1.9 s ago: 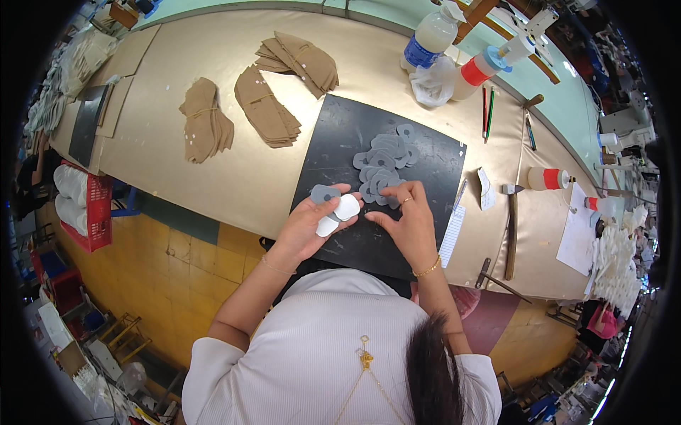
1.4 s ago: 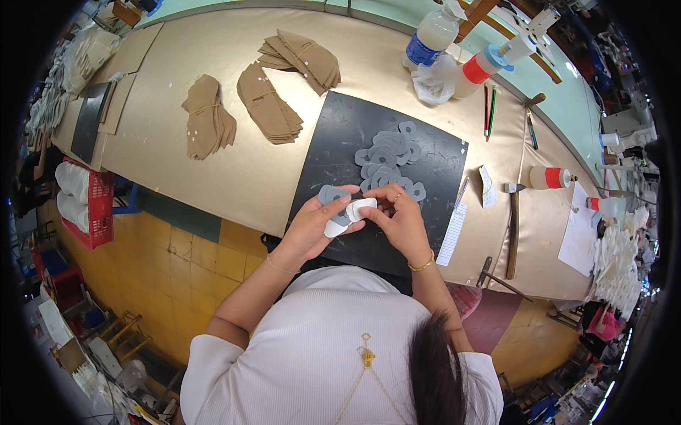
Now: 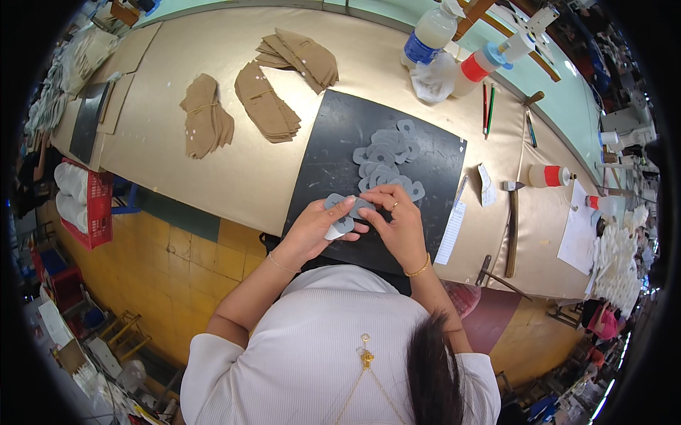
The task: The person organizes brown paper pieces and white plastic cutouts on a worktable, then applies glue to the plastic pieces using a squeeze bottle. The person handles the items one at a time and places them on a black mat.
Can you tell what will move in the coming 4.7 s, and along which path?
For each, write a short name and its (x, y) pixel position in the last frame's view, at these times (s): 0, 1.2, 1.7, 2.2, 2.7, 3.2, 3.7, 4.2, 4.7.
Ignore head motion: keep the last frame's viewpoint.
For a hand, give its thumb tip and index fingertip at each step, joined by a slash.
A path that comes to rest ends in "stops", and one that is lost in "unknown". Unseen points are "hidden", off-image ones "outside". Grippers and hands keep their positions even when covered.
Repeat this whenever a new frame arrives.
stack of grey and white plastic cutouts: (344, 214) (348, 216) (348, 229) (340, 225) hidden hidden hidden hidden hidden
translucent plastic bag: (434, 79) (434, 79) (434, 79) (434, 79) (434, 79) (434, 79) (430, 75) (382, 116) (314, 97)
left hand: (348, 196)/(360, 205) (340, 190)/(364, 187) (351, 200)/(369, 221) (334, 189)/(349, 206) (337, 189)/(343, 176) (393, 212)/(397, 159) (385, 194)/(361, 139) (333, 129)/(324, 94) (275, 118)/(270, 82)
right hand: (364, 210)/(366, 198) (358, 221)/(369, 212) (365, 216)/(372, 213) (351, 234)/(366, 209) (372, 211)/(387, 194) (389, 134)/(396, 121) (423, 94)/(425, 90) (429, 127)/(430, 111) (359, 145)/(367, 120)

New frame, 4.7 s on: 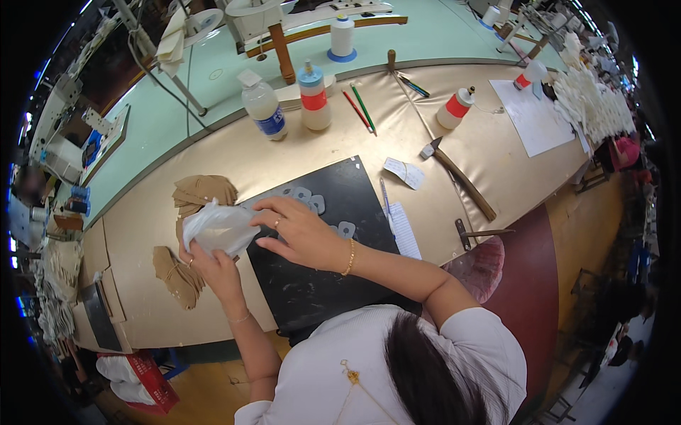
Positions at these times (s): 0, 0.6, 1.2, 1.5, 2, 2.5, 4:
translucent plastic bag: (220, 228) (251, 245) (252, 255) (234, 250) (246, 262) (223, 247) (180, 197)
banded bundle of cream pieces: (172, 40) (172, 40) (172, 42) (163, 131) (198, 223) (219, 270) hidden
left hand: (215, 253)/(195, 231) (244, 258)/(232, 249) (242, 268)/(236, 261) (224, 267)/(213, 251) (244, 270)/(221, 239) (228, 267)/(207, 234) (114, 201)/(127, 192)
right hand: (266, 241)/(257, 222) (189, 127)/(192, 127) (181, 53)/(179, 57) (188, 143)/(187, 137) (223, 246)/(213, 223) (242, 245)/(227, 236) (183, 132)/(187, 118)

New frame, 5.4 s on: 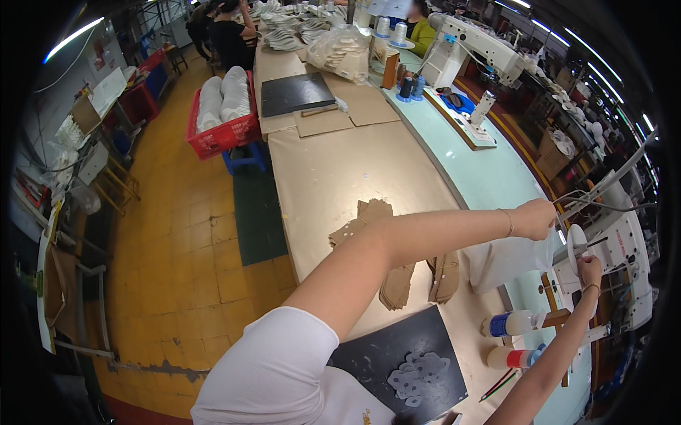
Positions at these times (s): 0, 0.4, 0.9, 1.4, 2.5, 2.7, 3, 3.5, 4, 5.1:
stack of grey and white plastic cutouts: hidden hidden hidden hidden hidden hidden hidden (405, 382) (405, 382) (385, 384)
translucent plastic bag: (511, 258) (515, 259) (525, 268) (527, 262) (495, 280) (483, 277) (489, 282) (495, 284) stops
small bunch of grey cutouts: hidden (576, 260) (559, 253) hidden hidden hidden hidden hidden hidden hidden
left hand: (535, 228)/(544, 227) (535, 234)/(544, 230) (549, 242)/(556, 236) (549, 218)/(556, 216) (496, 278)/(504, 270) (490, 281)/(494, 277) (491, 293)/(497, 279) (451, 355)/(485, 321) (390, 390)/(438, 365) (375, 383)/(395, 374)
right hand: (578, 259)/(582, 257) (571, 255)/(576, 267) (560, 254)/(557, 245) (557, 262)/(559, 260) (512, 355)/(521, 346) (492, 364)/(502, 355) (481, 378)/(491, 370) (422, 408)/(436, 402) (403, 400)/(417, 396) (378, 392)/(396, 390)

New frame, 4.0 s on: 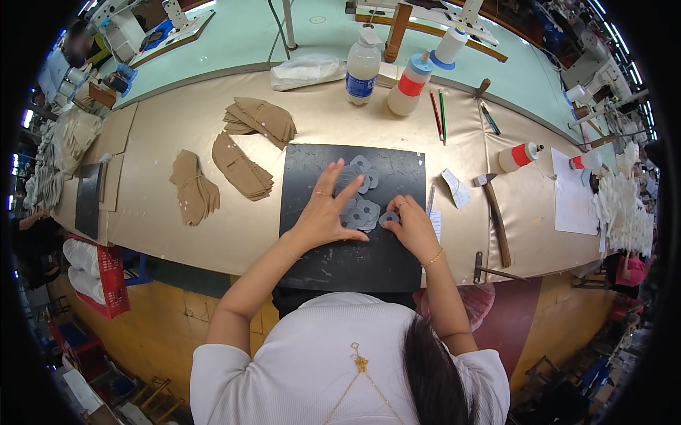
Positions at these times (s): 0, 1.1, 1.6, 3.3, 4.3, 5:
stack of grey and white plastic cutouts: (363, 217) (353, 238) (348, 245) (332, 255) (334, 260) (338, 236)
white paper card with writing: (454, 188) (454, 188) (454, 188) (454, 188) (449, 188) (396, 224)
yellow rubber band: hidden hidden hidden hidden (456, 187) (402, 221)
left hand: (362, 235)/(357, 174) (346, 246)/(346, 222) (343, 259)/(343, 234) (348, 253)/(344, 235) (338, 259)/(342, 249) (360, 237)/(360, 229)
right hand: (387, 225)/(391, 209) (358, 248)/(364, 230) (355, 258)/(355, 232) (331, 275)/(329, 231) (451, 192)/(464, 185) (400, 231)/(399, 213)

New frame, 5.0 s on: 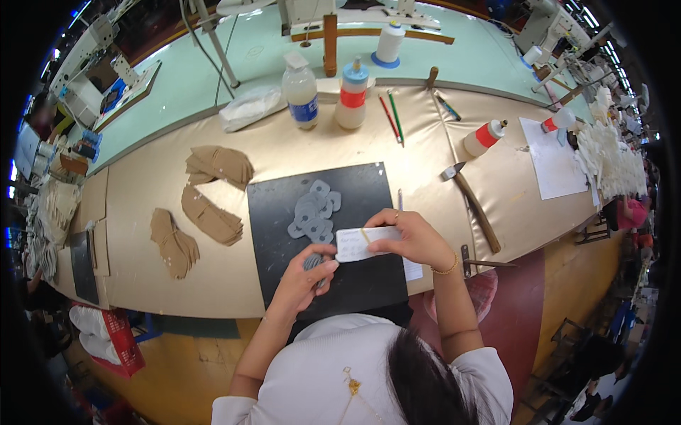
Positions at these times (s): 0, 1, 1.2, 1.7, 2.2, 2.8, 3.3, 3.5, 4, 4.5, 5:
stack of grey and white plastic cutouts: (313, 265) (302, 284) (309, 287) (301, 295) (315, 283) (321, 276) (311, 274) (312, 275) (314, 274) stops
white paper card with writing: (365, 242) (329, 262) (336, 257) (329, 261) (394, 195) (407, 160) (394, 157) (388, 156) (380, 158) (373, 161) (381, 163)
yellow rubber band: (367, 240) (338, 245) (355, 225) (443, 198) stops
left hand: (334, 262)/(334, 253) (326, 272)/(319, 274) (331, 273)/(321, 277) (313, 270)/(314, 269) (305, 268)/(321, 267) (316, 265)/(328, 260) (306, 265)/(317, 260) (309, 270)/(320, 264) (307, 265)/(322, 260) (309, 269)/(324, 258) (305, 266)/(322, 248)
right hand: (372, 248)/(368, 229) (349, 242)/(355, 241) (360, 218)/(366, 219) (440, 206)/(445, 193) (405, 194)/(405, 181) (413, 158)/(416, 151) (399, 158)/(404, 147) (394, 159)/(398, 148) (387, 153)/(385, 147) (383, 157)/(378, 153) (391, 161)/(394, 149)

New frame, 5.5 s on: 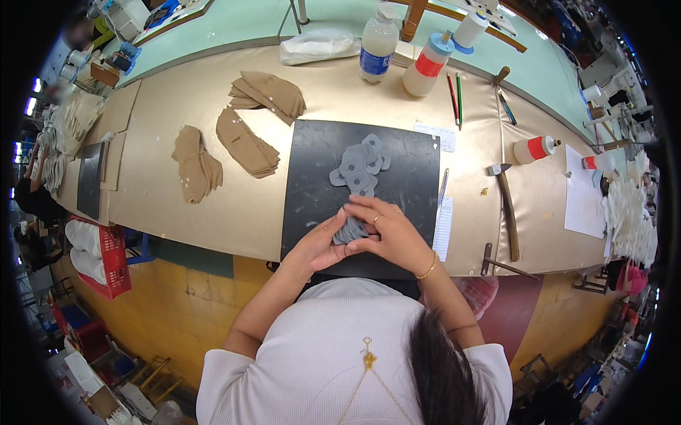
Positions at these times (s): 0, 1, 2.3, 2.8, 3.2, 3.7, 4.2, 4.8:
stack of grey and white plastic cutouts: (350, 229) (344, 231) (338, 228) (342, 225) (351, 226) (362, 219) (352, 210) (336, 214)
glue squeeze bottle with blue cap and red label: (428, 66) (428, 66) (507, 161) (481, 182) (497, 181) (492, 167) (502, 159) (476, 167)
left hand: (339, 212)/(362, 210) (335, 222)/(353, 216) (340, 227)/(348, 217) (341, 224)/(349, 215) (350, 224)/(356, 216) (365, 222)/(367, 214) (359, 213)/(358, 202) (345, 210)/(338, 200)
right hand: (353, 247)/(350, 210) (367, 70)/(376, 77) (476, 151)/(499, 147) (438, 176)/(474, 152) (458, 196)/(484, 158) (474, 185)/(485, 144) (505, 178)/(495, 137) (510, 177)/(473, 138)

